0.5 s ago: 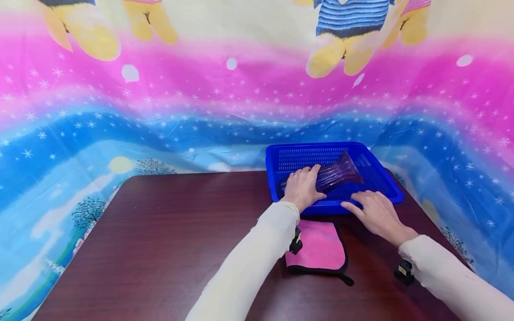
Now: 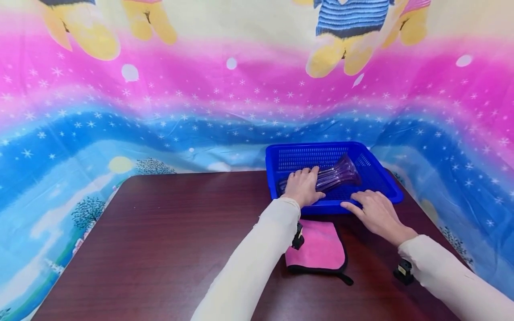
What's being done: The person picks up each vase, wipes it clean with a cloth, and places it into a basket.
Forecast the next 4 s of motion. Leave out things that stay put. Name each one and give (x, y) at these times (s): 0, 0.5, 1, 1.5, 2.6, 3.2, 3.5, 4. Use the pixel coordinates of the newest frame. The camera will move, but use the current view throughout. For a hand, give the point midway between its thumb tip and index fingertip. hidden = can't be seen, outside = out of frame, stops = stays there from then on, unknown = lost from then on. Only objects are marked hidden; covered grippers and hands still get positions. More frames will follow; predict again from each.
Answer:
purple ribbed glass vase: (321, 179) (320, 182) (320, 184) (320, 186) (320, 189) stops
left hand: (325, 181) (325, 185) (326, 186) (326, 187) (317, 187) (312, 187) (309, 186) (308, 183)

